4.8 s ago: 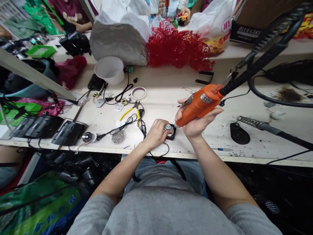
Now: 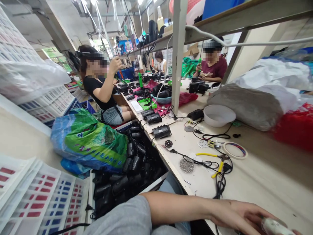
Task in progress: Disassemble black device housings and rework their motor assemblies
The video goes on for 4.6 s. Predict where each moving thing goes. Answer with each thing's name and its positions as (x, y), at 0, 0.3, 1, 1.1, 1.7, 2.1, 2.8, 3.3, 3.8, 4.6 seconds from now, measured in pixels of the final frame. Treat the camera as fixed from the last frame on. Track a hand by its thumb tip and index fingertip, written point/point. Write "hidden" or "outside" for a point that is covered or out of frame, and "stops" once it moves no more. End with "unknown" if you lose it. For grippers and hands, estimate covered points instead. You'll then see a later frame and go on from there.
white and silver motor assembly: hidden (289, 232) (285, 228) (284, 229) (278, 231) (276, 232) outside outside (267, 233) outside

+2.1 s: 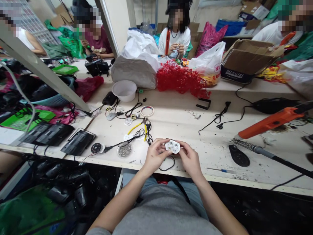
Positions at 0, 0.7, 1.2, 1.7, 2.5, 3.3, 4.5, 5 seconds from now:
orange electric screwdriver: (269, 123) (269, 123) (269, 123) (269, 123) (269, 123) (269, 123) (248, 119) (247, 122)
left hand: (173, 151)/(170, 142) (173, 157)/(169, 148) (173, 157)/(169, 148) (171, 154)/(168, 146) (173, 155)/(172, 151) (169, 152)/(172, 136) (178, 155)/(177, 151) (226, 162)/(223, 151)
right hand: (176, 146)/(174, 142) (177, 152)/(174, 148) (177, 151)/(174, 146) (176, 154)/(173, 144) (178, 147)/(178, 141) (174, 144)/(169, 143) (230, 117)/(241, 111) (224, 120)/(232, 116)

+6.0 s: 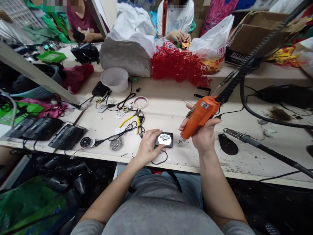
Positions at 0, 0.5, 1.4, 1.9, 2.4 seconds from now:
orange electric screwdriver: (200, 116) (197, 124) (190, 123) (191, 123) (188, 124)
left hand: (163, 144)/(163, 132) (169, 146)/(168, 135) (173, 142)/(170, 136) stops
right hand: (222, 120)/(185, 108) (211, 130)/(179, 113) (202, 129)/(173, 121) (204, 128)/(174, 121) (201, 129)/(172, 119)

